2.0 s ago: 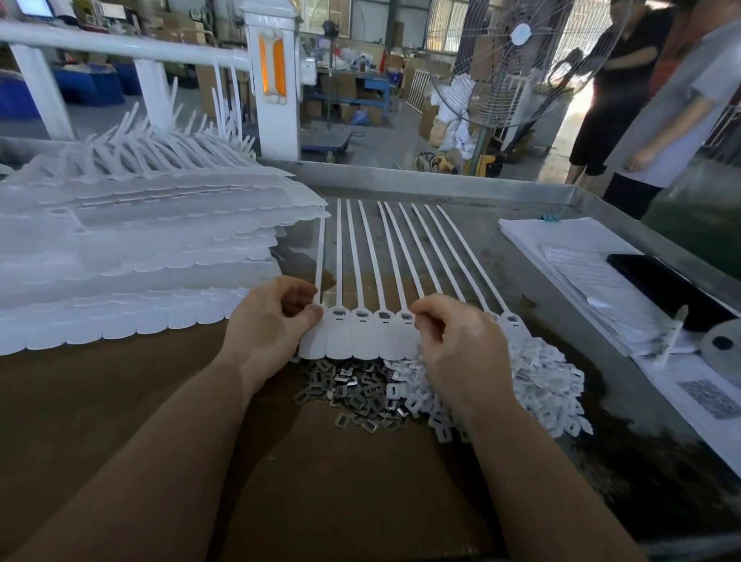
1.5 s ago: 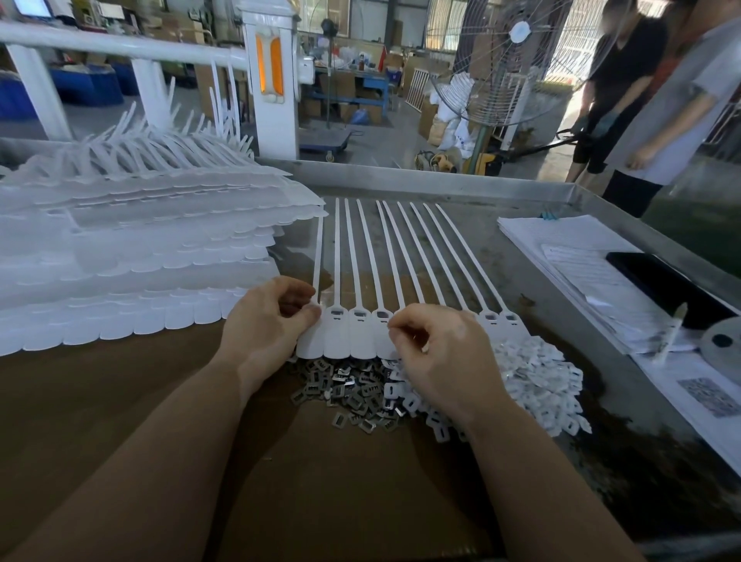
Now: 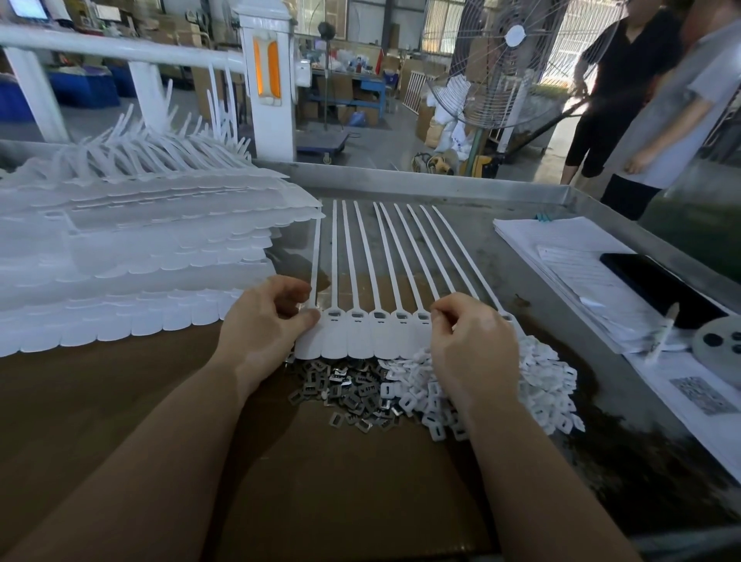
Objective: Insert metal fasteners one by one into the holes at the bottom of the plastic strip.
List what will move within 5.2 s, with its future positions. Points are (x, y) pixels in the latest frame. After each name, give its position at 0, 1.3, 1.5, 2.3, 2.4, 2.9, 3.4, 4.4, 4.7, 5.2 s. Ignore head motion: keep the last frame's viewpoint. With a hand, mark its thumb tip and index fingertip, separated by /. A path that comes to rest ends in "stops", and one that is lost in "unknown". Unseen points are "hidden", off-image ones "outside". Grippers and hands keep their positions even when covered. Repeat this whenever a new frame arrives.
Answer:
small white fastener: hidden hidden hidden hidden hidden hidden hidden (393, 390) (392, 388) (361, 310)
left hand: (319, 307)/(312, 286) (341, 324)/(319, 282) (332, 323)/(311, 274) (323, 316)/(312, 284) (323, 316)/(312, 285) (323, 316)/(312, 285) (328, 307)/(320, 285) (398, 395)/(401, 387) (399, 394)/(409, 379) (366, 316)/(365, 311)
right hand: (438, 308)/(428, 309) (390, 367)/(408, 306) (389, 367)/(406, 309) (416, 337)/(418, 294) (434, 332)/(438, 290) (447, 328)/(454, 288) (431, 282)/(428, 288) (418, 295)/(416, 305) (418, 297)/(417, 308) (423, 299)/(419, 311)

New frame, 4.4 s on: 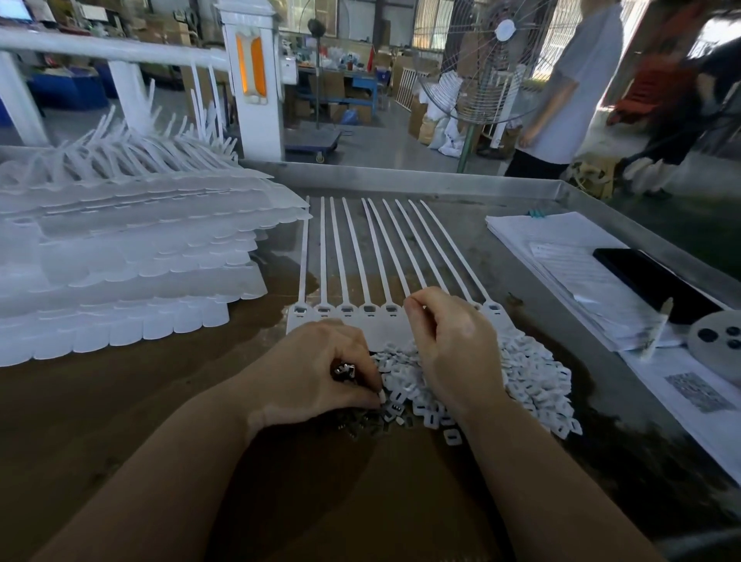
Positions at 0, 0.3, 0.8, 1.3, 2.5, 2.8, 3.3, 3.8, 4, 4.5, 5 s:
small white fastener: (382, 396) (381, 395) (347, 315) (313, 303) (302, 308) (302, 309) (300, 309) (298, 309) (298, 309) (298, 309) hidden
small white fastener: hidden hidden hidden hidden hidden hidden hidden hidden hidden (388, 363) (383, 348)
left hand: (388, 402)/(390, 393) (389, 400)/(398, 384) (353, 320)/(351, 315) (307, 301)/(309, 291) (294, 296)/(302, 294) (291, 297)/(303, 293) (293, 299)/(306, 299) (285, 302)/(300, 296) (346, 326)/(358, 322) (394, 361)/(405, 344) (354, 310)/(362, 311)
right hand: (407, 297)/(405, 307) (407, 300)/(406, 311) (412, 301)/(409, 313) (410, 302)/(409, 314) (394, 313)/(394, 336) (396, 312)/(394, 330) (398, 309)/(393, 331) (417, 291)/(406, 316) (424, 290)/(410, 314) (419, 292)/(408, 316) (417, 294)/(408, 318)

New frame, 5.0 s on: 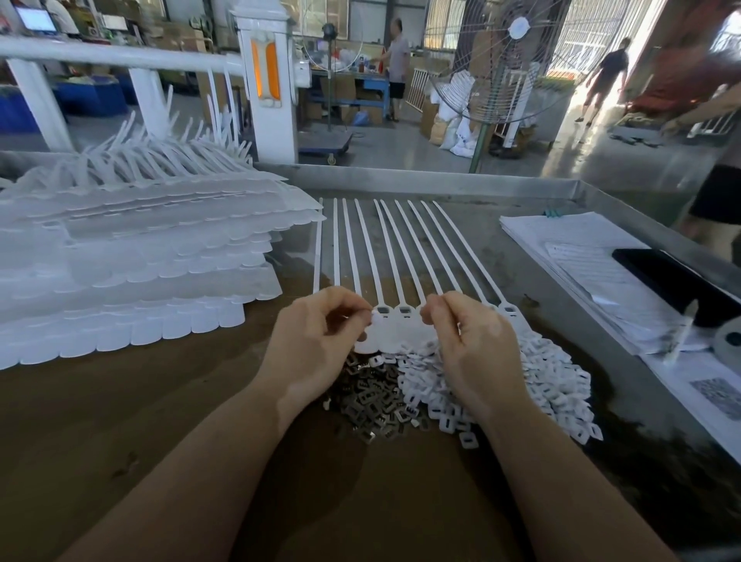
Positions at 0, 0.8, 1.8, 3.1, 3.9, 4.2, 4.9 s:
small white fastener: (397, 349) (389, 324) (390, 323) (331, 299) (336, 307) (338, 306) hidden
left hand: (368, 312)/(377, 312) (381, 320)/(391, 320) (381, 331)/(392, 318) (328, 295)/(330, 295) (334, 293)/(337, 294) (335, 293)/(335, 292) (321, 301)/(343, 296)
right hand: (432, 295)/(422, 319) (394, 329)/(393, 323) (403, 322)/(399, 321) (420, 320)/(413, 318) (418, 319)/(414, 325) stops

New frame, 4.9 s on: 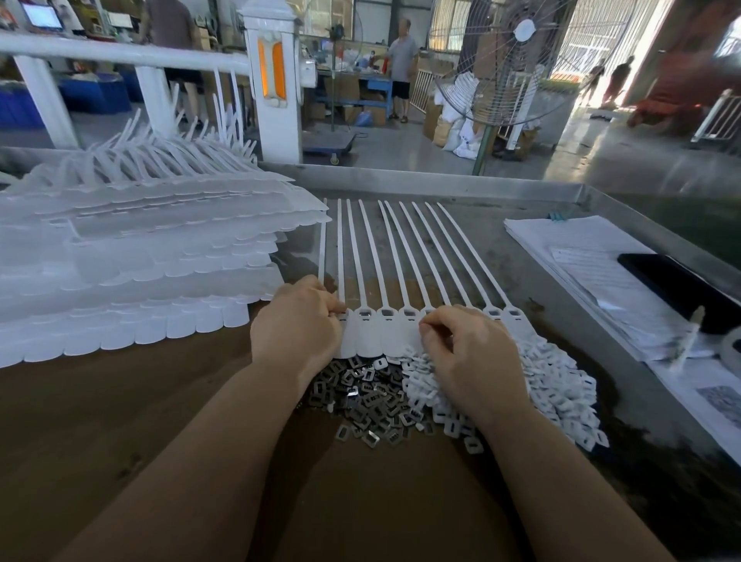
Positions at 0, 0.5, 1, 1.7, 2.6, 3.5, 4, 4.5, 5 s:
small white fastener: hidden hidden hidden (393, 363) (358, 306) (366, 309) stops
left hand: (325, 301)/(347, 297) (327, 305)/(346, 299) (330, 305)/(350, 304) (394, 371)/(401, 362) (353, 308)/(358, 298) (366, 299)/(368, 301) (363, 307)/(372, 307) (368, 314)/(372, 303) (349, 297)/(359, 292)

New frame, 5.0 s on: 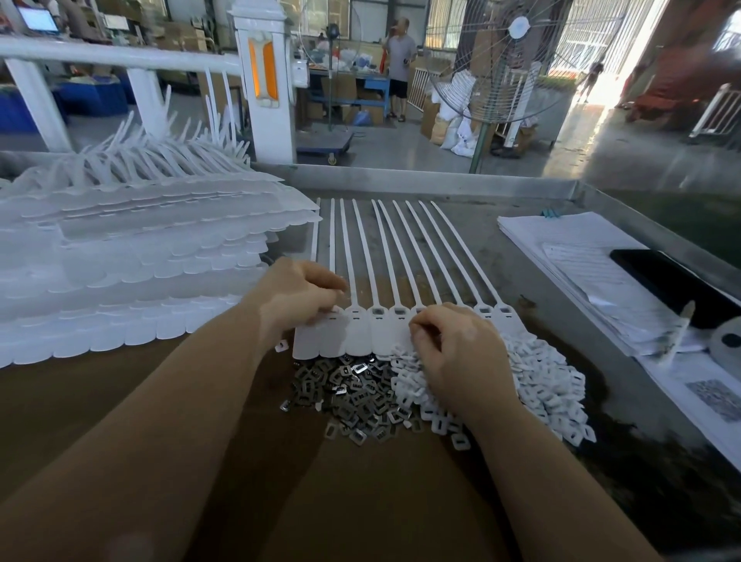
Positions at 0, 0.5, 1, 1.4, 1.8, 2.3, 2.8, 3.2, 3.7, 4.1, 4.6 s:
white plastic strip of seal ties: (396, 293) (396, 293) (396, 293) (396, 293) (396, 293) (396, 293) (396, 293) (396, 293) (396, 293) (390, 294) (372, 294)
small white fastener: (281, 345) (318, 330) (352, 316) (378, 305) (379, 309) (380, 309) (380, 310) (376, 309) hidden hidden hidden
left hand: (340, 296)/(350, 290) (289, 345)/(296, 337) (343, 298)/(348, 295) (380, 294)/(382, 293) (383, 301)/(381, 302) (382, 304)/(383, 304) (384, 311)/(377, 291) (375, 302)/(380, 297) (397, 321)/(409, 319) (386, 317)/(399, 304) (381, 312)/(386, 307)
right hand: (415, 321)/(409, 325) (415, 321)/(409, 325) (414, 322)/(409, 326) (413, 321)/(409, 325) (414, 320)/(410, 326) (414, 321)/(411, 325) (414, 320)/(411, 324) (416, 317)/(410, 322) (454, 304)/(427, 289) stops

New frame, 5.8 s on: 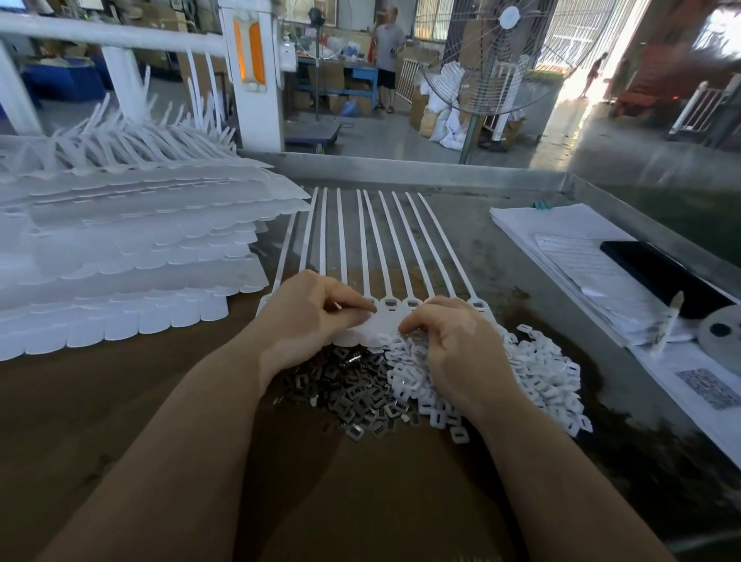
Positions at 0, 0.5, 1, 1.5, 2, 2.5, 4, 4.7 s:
left hand: (370, 310)/(384, 307) (352, 303)/(364, 301) (357, 312)/(361, 305) (365, 295)/(370, 290) (370, 287)/(373, 286) (371, 293)/(370, 291) (380, 302)/(375, 289) (399, 334)/(398, 328)
right hand: (429, 327)/(401, 330) (429, 328)/(401, 329) (431, 328)/(401, 329) (438, 321)/(411, 318) stops

